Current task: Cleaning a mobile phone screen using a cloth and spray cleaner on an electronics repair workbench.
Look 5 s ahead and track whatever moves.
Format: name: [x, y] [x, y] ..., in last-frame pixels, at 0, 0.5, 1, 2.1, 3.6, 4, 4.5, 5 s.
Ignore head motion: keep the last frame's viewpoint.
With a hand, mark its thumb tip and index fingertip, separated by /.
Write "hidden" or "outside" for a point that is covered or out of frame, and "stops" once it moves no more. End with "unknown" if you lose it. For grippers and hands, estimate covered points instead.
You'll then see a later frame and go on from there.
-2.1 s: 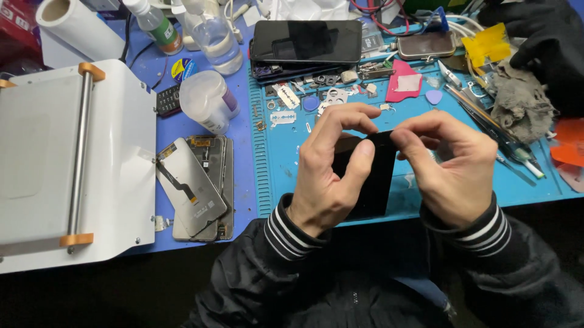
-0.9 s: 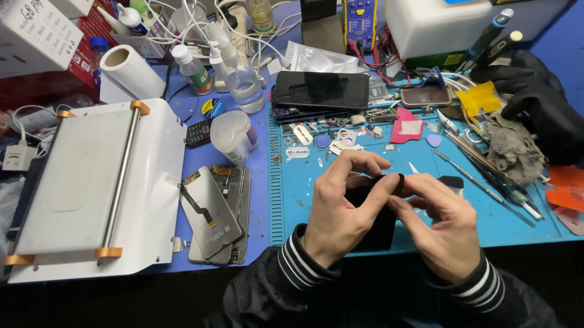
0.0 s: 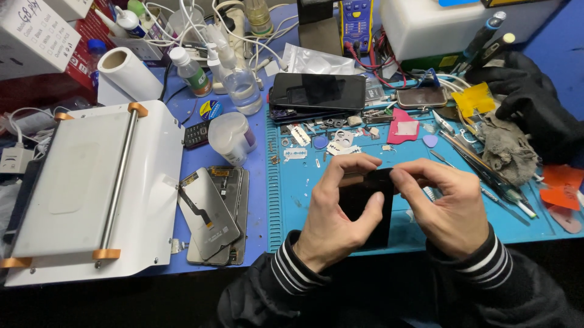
black phone screen panel: [367, 210] [371, 212] [371, 212] [370, 211] [361, 197] [361, 201] [358, 183] [369, 198]
left hand: [378, 196]/[369, 167] [388, 193]/[375, 173] [387, 187]/[374, 172] [380, 187]/[369, 174] [300, 178]/[295, 177] [321, 193]/[319, 197] [309, 198]/[310, 189] [368, 234]/[343, 171]
right hand: [397, 179]/[393, 172] [405, 173]/[401, 175] [400, 197]/[401, 181] [396, 181]/[394, 178] [400, 189]/[388, 178] [430, 169]/[403, 165] [399, 200]/[389, 180] [395, 207]/[387, 202]

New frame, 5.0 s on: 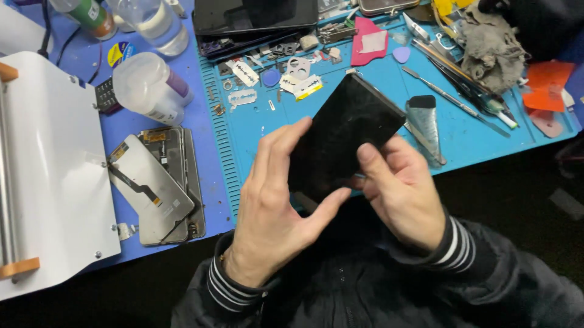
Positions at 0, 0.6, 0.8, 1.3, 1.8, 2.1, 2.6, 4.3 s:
black phone screen panel: [339, 141] [317, 153] [328, 164] [345, 160] [311, 165] stops
dark translucent film sheet: [423, 129] [423, 129] [423, 129] [512, 120] [576, 241] outside hidden hidden
grey frayed cloth: [491, 49] [491, 49] [491, 49] [491, 49] [491, 49] [491, 49] [491, 49] [472, 158]
left hand: [338, 189]/[297, 118] [332, 179]/[314, 98] [337, 187]/[357, 103] [385, 182]/[399, 118] [437, 281]/[466, 261] [416, 253]/[439, 235] [382, 239]/[397, 233] [318, 227]/[304, 175]
right hand: [369, 150]/[359, 145] [450, 155]/[475, 118] [428, 163]/[458, 127] [538, 135]/[540, 132] outside outside outside [437, 192]/[449, 130]

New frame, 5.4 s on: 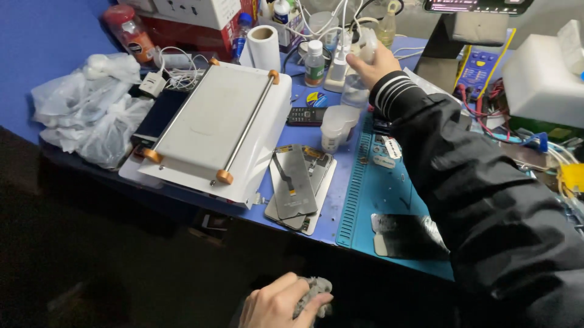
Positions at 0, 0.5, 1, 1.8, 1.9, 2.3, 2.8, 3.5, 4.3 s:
grey frayed cloth: [313, 295] [309, 274] [357, 285] [350, 265] [349, 262] [350, 262] [359, 288] [370, 301] [468, 297]
clear spray bottle: [359, 77] [455, 164] outside outside outside [395, 327] [372, 194] [351, 73] [395, 78]
left hand: [324, 302]/[305, 301] [305, 270]/[294, 277] [352, 294]/[355, 280] [339, 275]/[355, 262] [336, 273]/[354, 259] [336, 272]/[356, 259] [347, 286]/[356, 280] [365, 297]/[362, 291] [484, 313]/[477, 277]
right hand: [346, 61]/[361, 43] [489, 128]/[462, 103] outside/[393, 309] outside/[383, 309] outside/[381, 300] [395, 327]/[381, 298] unknown

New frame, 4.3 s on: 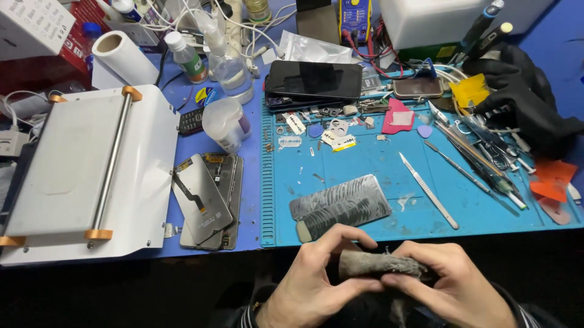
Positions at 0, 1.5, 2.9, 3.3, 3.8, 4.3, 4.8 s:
black phone screen panel: [340, 208] [340, 208] [325, 206] [329, 204] [354, 211] [366, 211] [363, 211]
grey frayed cloth: [381, 267] [448, 236] [464, 198] [466, 198] [467, 204] [469, 233] [403, 224]
left hand: [382, 290]/[374, 252] [358, 229]/[338, 172] [373, 222]/[361, 175] [370, 204]/[359, 174] [385, 218]/[390, 194] [385, 231]/[377, 185] [383, 229]/[373, 187]
right hand: [393, 287]/[386, 269] [426, 245]/[436, 232] [453, 202]/[464, 197] [455, 200]/[466, 194] [453, 205]/[467, 190] [453, 237]/[472, 218] [421, 248]/[404, 221]

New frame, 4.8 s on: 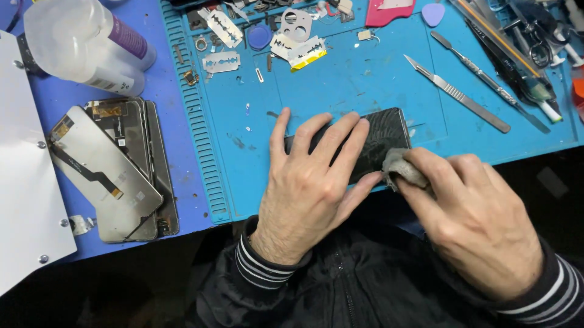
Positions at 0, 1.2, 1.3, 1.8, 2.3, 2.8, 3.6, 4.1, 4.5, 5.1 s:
grey frayed cloth: [403, 169] [386, 136] [404, 167] [398, 164] [395, 147] [390, 130] [393, 129] [441, 191] [282, 245] [246, 277]
left hand: [376, 179]/[362, 122] [377, 175]/[351, 101] [377, 175]/[351, 101] [374, 177]/[350, 101] [377, 176]/[351, 99] [378, 178]/[352, 102] [381, 182]/[354, 107] [389, 198]/[370, 148] [312, 287]/[272, 249] [232, 282]/[220, 254]
right hand: [426, 199]/[406, 165] [417, 170]/[398, 137] [427, 192]/[396, 153] [421, 184]/[393, 154] [423, 170]/[397, 141] [421, 170]/[401, 148] [423, 173]/[406, 151] [454, 226]/[434, 196] [315, 246]/[290, 210] outside

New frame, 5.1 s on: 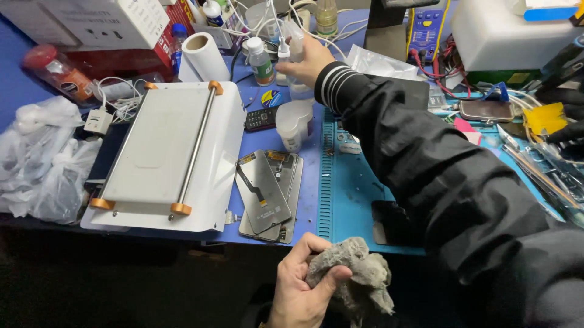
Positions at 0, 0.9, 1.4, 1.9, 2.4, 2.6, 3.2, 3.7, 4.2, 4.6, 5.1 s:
grey frayed cloth: [354, 275] [386, 209] [385, 211] [335, 220] [340, 233] [349, 236] [393, 261] [490, 303] [520, 287] [517, 275] [482, 240]
clear spray bottle: [297, 66] [447, 299] [441, 299] [347, 79] [307, 80] [305, 81] [313, 89] stops
left hand: [348, 270]/[337, 258] [366, 211]/[375, 188] [364, 216]/[371, 191] [316, 228]/[321, 203] [315, 236]/[323, 212] [322, 240]/[330, 216] [391, 249]/[403, 239] [490, 265]/[485, 249] [508, 314]/[497, 271] outside/[478, 304] [459, 245]/[442, 197]
right hand: [276, 66]/[293, 36] [446, 280]/[414, 254] [447, 269]/[413, 262] [368, 32]/[346, 40] [300, 51]/[299, 47] [296, 56]/[293, 30] [387, 259]/[370, 227] [504, 296]/[492, 293] [553, 283]/[519, 281] [492, 281]/[494, 261] [496, 267]/[478, 239]

